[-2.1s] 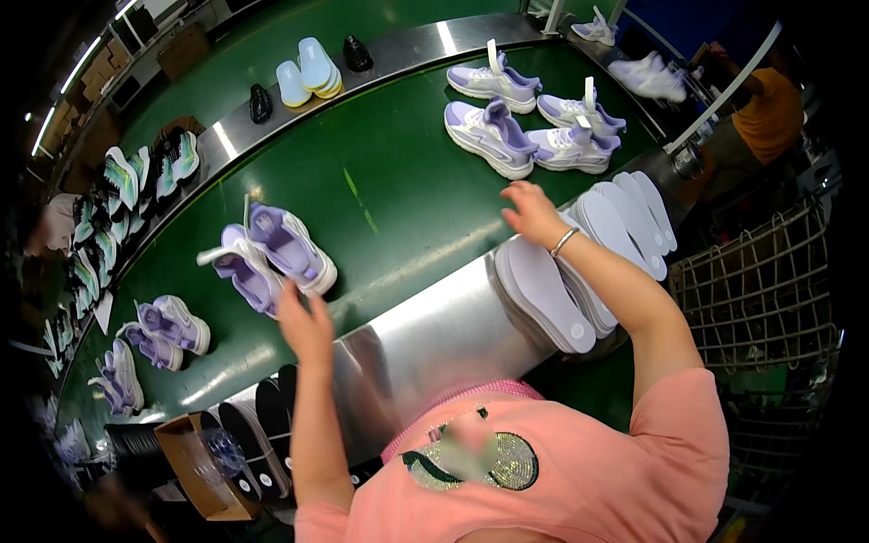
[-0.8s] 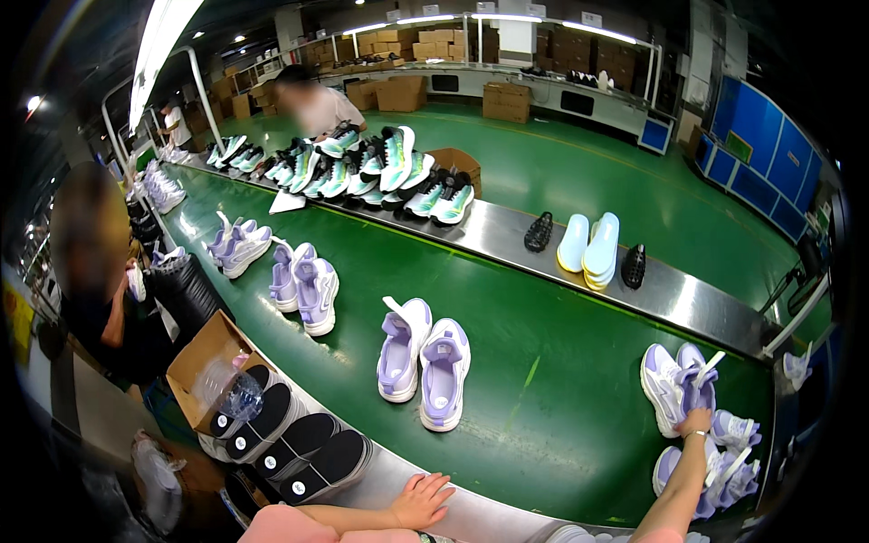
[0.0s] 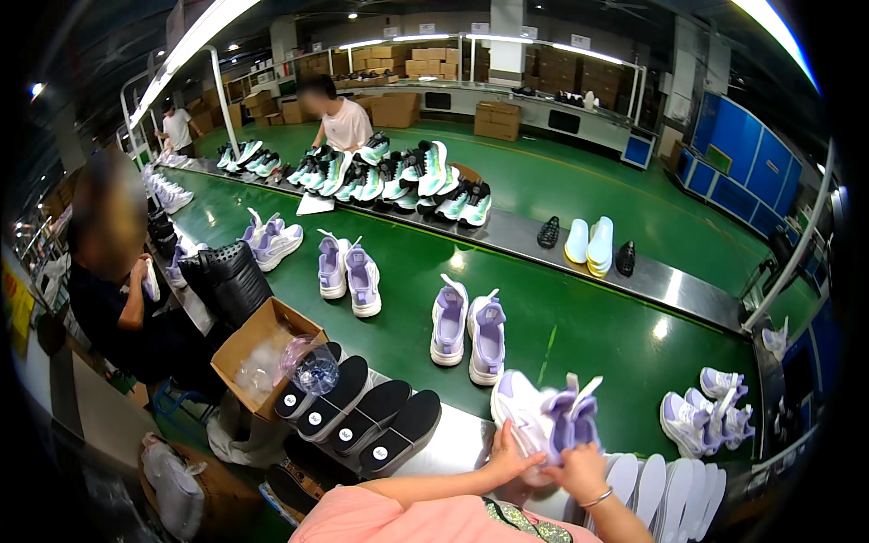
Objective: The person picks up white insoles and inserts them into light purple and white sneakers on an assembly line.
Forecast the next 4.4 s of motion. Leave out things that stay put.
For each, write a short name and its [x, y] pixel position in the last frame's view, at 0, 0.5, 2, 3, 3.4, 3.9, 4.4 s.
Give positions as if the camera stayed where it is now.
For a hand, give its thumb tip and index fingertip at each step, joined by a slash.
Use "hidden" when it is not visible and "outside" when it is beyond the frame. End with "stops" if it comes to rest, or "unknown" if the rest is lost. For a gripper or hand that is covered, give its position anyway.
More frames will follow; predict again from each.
white and purple sneaker: [523, 421] [520, 440] [516, 453] [507, 449] [513, 447] [511, 448] [495, 444]
white and purple sneaker: [573, 418] [555, 452] stops
white insole: [614, 495] [614, 495] [619, 474] hidden hidden hidden hidden
left hand: [542, 455]/[505, 420] [519, 455]/[512, 428] [531, 436]/[525, 432] [523, 455]/[532, 436] [522, 451]/[534, 436] [527, 453]/[536, 438] [494, 451]/[507, 433]
right hand: [548, 474]/[564, 463] [578, 499]/[589, 493] [606, 503]/[616, 501] [527, 476]/[529, 477] [524, 478]/[523, 477] [528, 479]/[528, 476] [491, 496]/[499, 497]

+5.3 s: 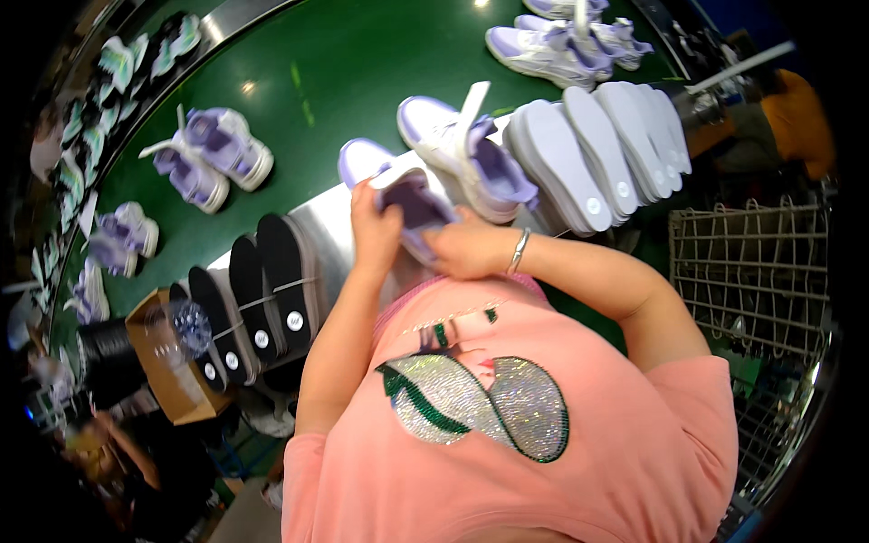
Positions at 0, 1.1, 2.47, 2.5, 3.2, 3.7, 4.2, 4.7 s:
white and purple sneaker: [394, 197] [391, 190] [391, 190] [391, 190] [391, 190] [391, 190] [405, 200] [330, 117]
white and purple sneaker: [464, 156] [469, 168] [473, 167] [473, 167] [479, 175] [480, 166] [460, 164] [383, 72]
white insole: [602, 149] [533, 202] hidden hidden [510, 189] hidden hidden hidden
left hand: [389, 206]/[389, 175] [476, 148]/[462, 146] [476, 147]/[465, 146] [476, 147]/[465, 146] [467, 173]/[455, 162] [485, 164]/[467, 149] [419, 226]/[378, 212] [387, 223]/[365, 214]
right hand: [448, 260]/[439, 244] [525, 197]/[532, 200] [497, 189]/[506, 190] [498, 190]/[507, 190] [533, 171]/[520, 159] [534, 217]/[537, 215] [467, 213]/[494, 207] [382, 114]/[398, 112]

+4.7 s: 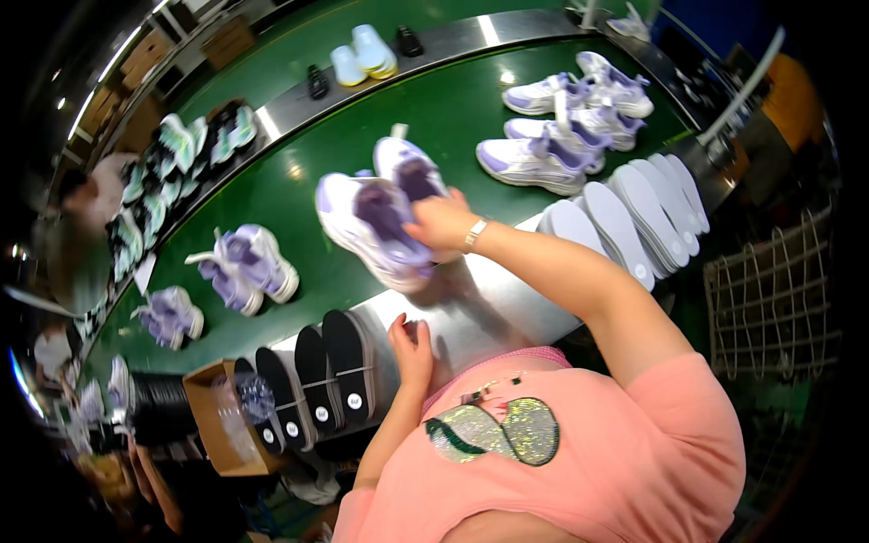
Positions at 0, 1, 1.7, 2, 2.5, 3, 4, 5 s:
white and purple sneaker: [369, 231] [337, 224] stops
white and purple sneaker: [414, 183] [380, 202] stops
white and purple sneaker: [530, 164] [507, 137] [464, 288] [470, 295] [469, 292] [471, 295] [481, 290] [490, 284]
white and purple sneaker: [557, 138] [542, 123] [507, 273] [518, 292] stops
white insole: hidden [593, 257] [593, 257] [593, 247] [527, 296] hidden hidden hidden
left hand: [422, 326]/[404, 316] [434, 343]/[420, 328] [482, 308]/[436, 286] [451, 260]/[450, 259] [476, 278]/[457, 258] [479, 295]/[461, 269] [483, 293]/[473, 273] [490, 280]/[476, 264]
right hand: [413, 234]/[428, 229] [541, 157]/[551, 146] [526, 326]/[529, 308] [591, 261]/[601, 246] [564, 307]/[566, 301] [503, 315]/[504, 306] [503, 313]/[500, 309] [534, 321]/[530, 311]

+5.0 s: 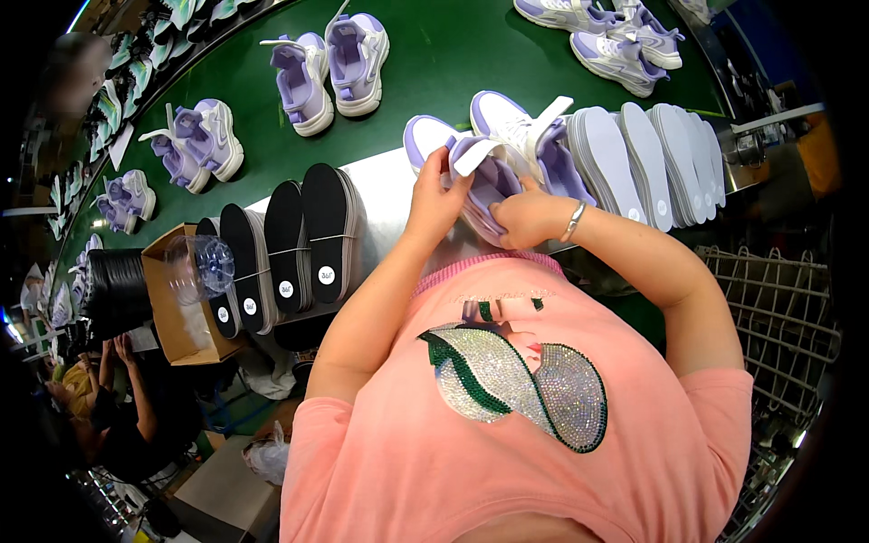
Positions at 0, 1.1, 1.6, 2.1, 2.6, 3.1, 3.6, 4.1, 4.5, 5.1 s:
white and purple sneaker: [464, 176] [444, 166] stops
white and purple sneaker: [530, 147] [530, 147] [519, 155] [513, 167] [528, 171] [519, 165] stops
white insole: [646, 163] [646, 163] [646, 163] [655, 146] [653, 185] [572, 167] hidden hidden hidden hidden
left hand: [465, 170]/[452, 149] [502, 209]/[495, 187] [192, 269]/[161, 281] [527, 157]/[516, 117] [535, 137]/[519, 129] [531, 138]/[519, 131] [535, 141]/[523, 133] [538, 141]/[527, 131] [537, 141]/[525, 133] [530, 141]/[517, 131]
right hand: [509, 231]/[506, 218] [516, 194]/[510, 184] [558, 214]/[564, 202] [633, 170]/[646, 160] [639, 176]/[636, 190] [578, 200]/[581, 188] [552, 193]/[561, 193] [546, 191]/[552, 194] [564, 199]/[573, 203] [570, 215]/[575, 213]

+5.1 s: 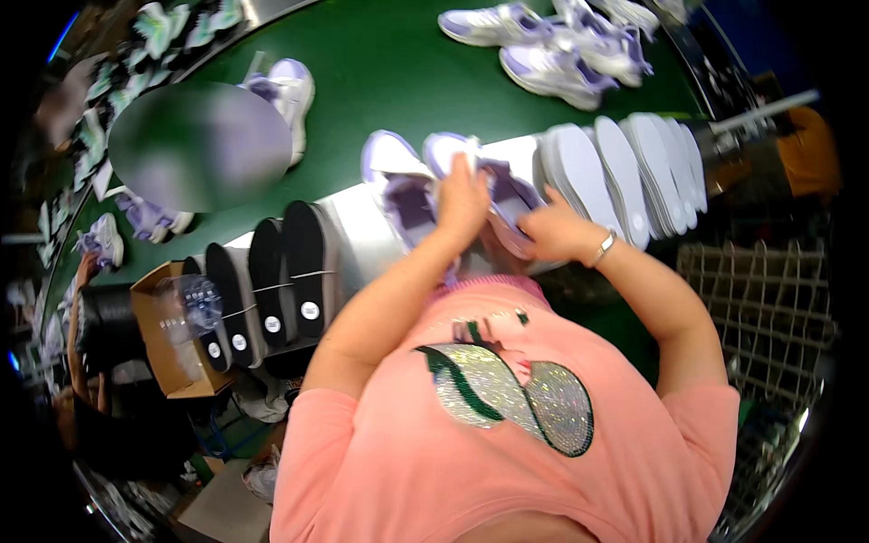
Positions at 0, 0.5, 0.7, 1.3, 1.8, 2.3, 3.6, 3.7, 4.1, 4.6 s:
white and purple sneaker: [405, 197] [421, 195] [389, 196] [321, 89] stops
white and purple sneaker: [486, 190] [490, 186] [450, 183] [385, 74] stops
white and purple sneaker: [555, 75] [555, 75] [555, 75] [555, 76] [448, 64] [455, 73] [456, 202] [458, 199] [463, 198] [450, 200]
white and purple sneaker: [492, 24] [492, 24] [492, 24] [492, 24] [492, 24] [484, 27] [521, 175] [524, 176] [532, 189] [544, 153]
left hand: [485, 172]/[471, 161] [475, 231]/[433, 185] [454, 216]/[417, 167] [392, 133]/[372, 102] [430, 206]/[423, 183] unknown
right hand: [530, 246]/[536, 243] [495, 255]/[502, 246] [462, 262]/[463, 248] [584, 105]/[585, 94] [480, 65]/[478, 61] [522, 58]/[517, 56] [526, 258]/[507, 232] [529, 250]/[517, 228] [553, 202]/[544, 172] [525, 206]/[506, 186]

